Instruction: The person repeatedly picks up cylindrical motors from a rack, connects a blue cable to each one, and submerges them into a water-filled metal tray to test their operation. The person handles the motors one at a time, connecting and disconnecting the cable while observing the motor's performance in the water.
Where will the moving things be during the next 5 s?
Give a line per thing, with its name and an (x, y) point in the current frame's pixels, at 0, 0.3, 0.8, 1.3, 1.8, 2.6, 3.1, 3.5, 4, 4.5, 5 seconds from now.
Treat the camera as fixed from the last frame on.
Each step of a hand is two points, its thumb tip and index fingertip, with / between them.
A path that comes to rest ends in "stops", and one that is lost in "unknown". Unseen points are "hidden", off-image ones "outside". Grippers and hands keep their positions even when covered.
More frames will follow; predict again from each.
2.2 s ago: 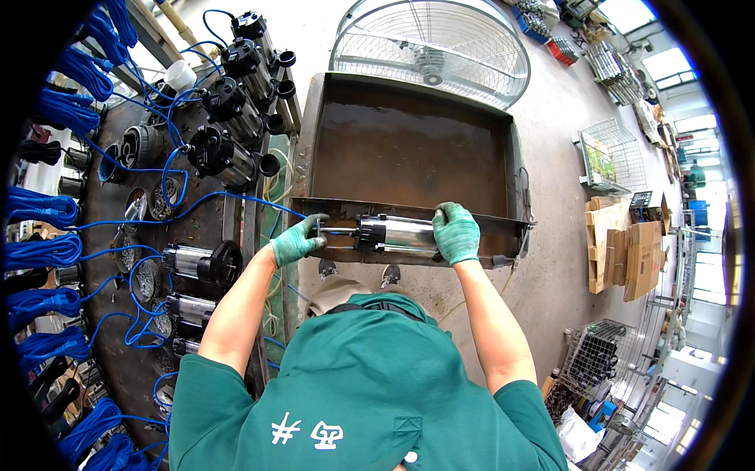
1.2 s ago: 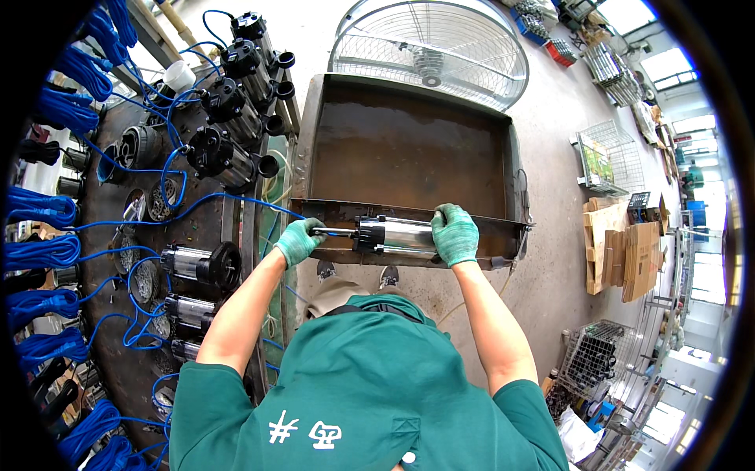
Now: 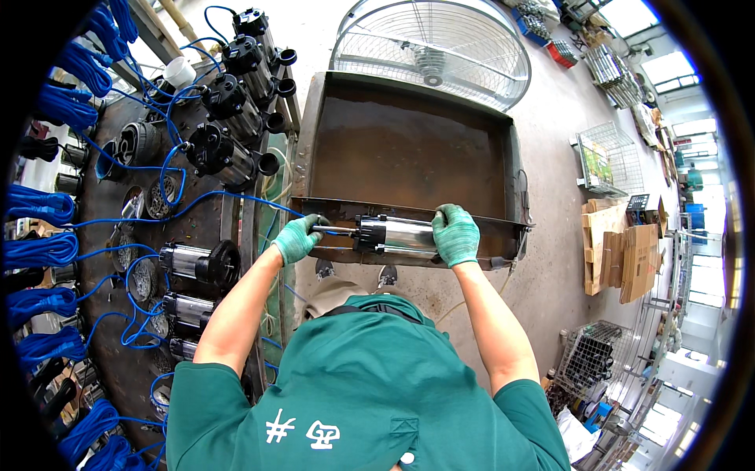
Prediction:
left hand: (319, 236)/(326, 216) (323, 229)/(331, 217) (323, 236)/(327, 214) (322, 227)/(330, 219) (317, 232)/(307, 228) (312, 212)/(313, 225) (314, 230)/(315, 223) (313, 237)/(314, 229) (308, 235)/(305, 225) (308, 231)/(309, 220) (306, 227)/(310, 220)

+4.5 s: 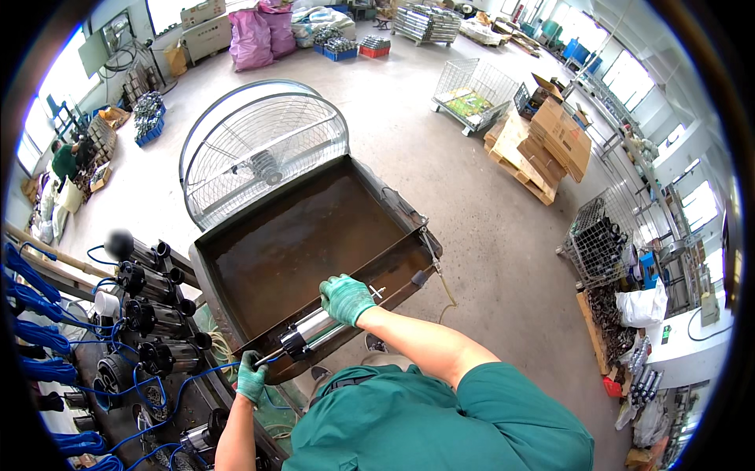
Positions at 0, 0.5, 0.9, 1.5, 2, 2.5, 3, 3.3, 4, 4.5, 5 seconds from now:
metal air nozzle with yellowish hose: (432, 251) (432, 251) (432, 251) (423, 245) (307, 352) (265, 399) (260, 389) (260, 388) (261, 388) (265, 365) (427, 251)
left hand: (265, 367)/(259, 359) (263, 365)/(262, 358) (263, 369)/(248, 350) (265, 378)/(249, 366) (273, 328)/(279, 320) (235, 368)/(246, 371) (244, 360)/(254, 366) (245, 359)/(255, 367) (248, 359)/(257, 367) (218, 338)/(224, 332) (322, 316)/(325, 311)
right hand: (325, 296)/(327, 292) (324, 299)/(326, 294) (317, 298)/(320, 291) (419, 254)/(417, 255) (318, 366)/(305, 351) (328, 299)/(329, 296) (331, 296)/(332, 293) (331, 296)/(332, 294) (329, 298)/(330, 295) (326, 325)/(318, 313) (428, 274)/(433, 271)

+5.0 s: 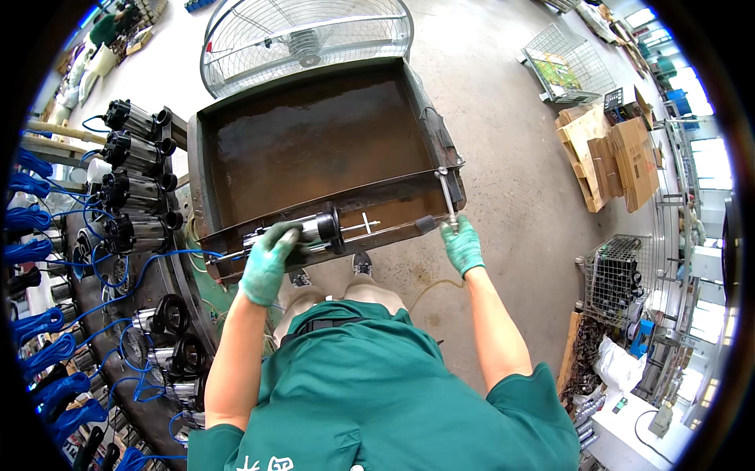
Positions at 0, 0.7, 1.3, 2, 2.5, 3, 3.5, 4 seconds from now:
steel cylindrical pump motor with black ends: (301, 234) (298, 240) (314, 225) (329, 159) (308, 164) stops
blue power cable: (179, 251) (179, 251) (178, 267) (210, 224) stops
left hand: (292, 232)/(300, 225) (212, 282)/(209, 277) (201, 269)/(202, 261) (244, 204)/(240, 214) (243, 208)/(242, 218) (240, 209)/(238, 219) (236, 209)/(232, 218) (234, 210)/(231, 218)
right hand: (439, 226)/(447, 224) (396, 211)/(402, 197) (352, 198)/(348, 194) (351, 141)/(352, 133) (332, 149)/(330, 138) (387, 149)/(385, 140) (413, 146)/(422, 153) (413, 147)/(421, 154)

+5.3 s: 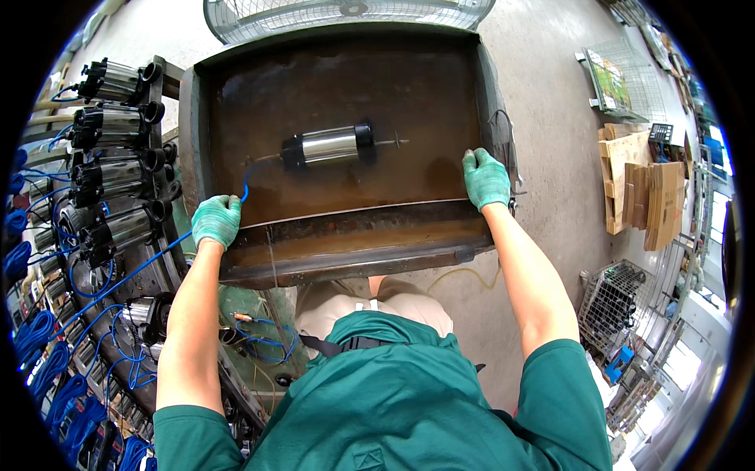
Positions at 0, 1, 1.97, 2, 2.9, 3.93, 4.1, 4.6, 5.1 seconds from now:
steel cylindrical pump motor with black ends: (328, 145) (328, 145) (328, 145) (328, 145) (347, 141) (325, 156) (324, 156) (326, 160) (316, 161)
blue power cable: (206, 224) (199, 223) (202, 221) (202, 220) hidden (176, 215) stops
left hand: (236, 196)/(230, 203) (234, 195)/(229, 203) (231, 193)/(226, 194) (230, 194)/(226, 193) (358, 129)/(352, 129) (319, 158)/(315, 157) (319, 160)/(314, 160) (321, 162)/(314, 165) (300, 162)/(289, 169)

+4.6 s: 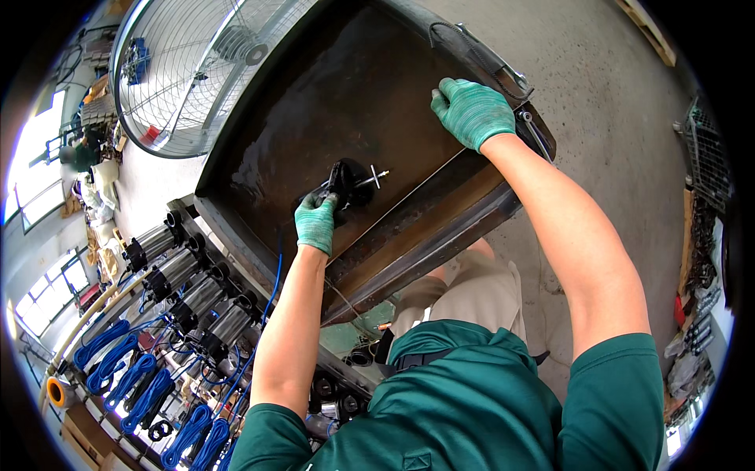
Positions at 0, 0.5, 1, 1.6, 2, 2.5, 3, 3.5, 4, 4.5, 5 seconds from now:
steel cylindrical pump motor with black ends: (337, 188) (315, 208) (278, 291) (335, 310) (357, 294) (360, 289) (363, 289) (363, 288) (368, 268) stops
blue power cable: (278, 273) (278, 273) (278, 273) (278, 273) (278, 273) (282, 288) (302, 317) (286, 338) (262, 386) stops
left hand: (334, 194)/(329, 200) (303, 219)/(298, 231) (286, 293)/(280, 310) (386, 300)/(365, 303) (412, 287)/(397, 289) (274, 314)/(265, 306) (303, 327)/(294, 314) (317, 308)/(315, 297) (318, 294)/(319, 295) (317, 297)/(323, 297) (313, 303)/(316, 298)
right hand: (438, 91)/(450, 94) (436, 93)/(448, 89) (343, 271)/(334, 249) (412, 247)/(402, 250) (433, 234)/(423, 237) (396, 249)/(385, 236) (376, 259)/(372, 249) (379, 259)/(375, 255) (373, 258)/(374, 252) stops

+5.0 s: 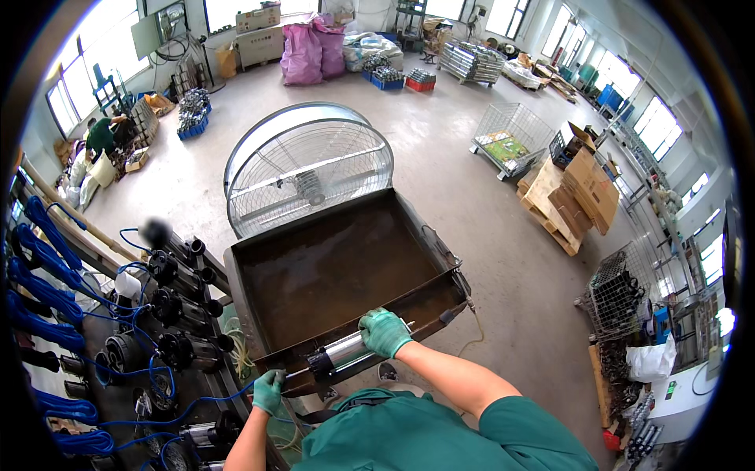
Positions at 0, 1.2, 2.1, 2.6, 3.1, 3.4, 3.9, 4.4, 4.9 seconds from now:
blue power cable: (239, 393) (239, 393) (239, 393) (262, 404) (260, 388) stops
left hand: (283, 374)/(285, 373) (282, 372)/(285, 371) (253, 376)/(245, 375) (291, 390)/(284, 380) (333, 379)/(312, 347) stops
right hand: (363, 330)/(364, 328) (370, 328)/(368, 326) (370, 328)/(368, 325) (364, 325)/(361, 319) (402, 337)/(402, 326) (406, 333)/(407, 326) (399, 320)/(403, 334) (403, 320)/(392, 322) (405, 331)/(405, 327)

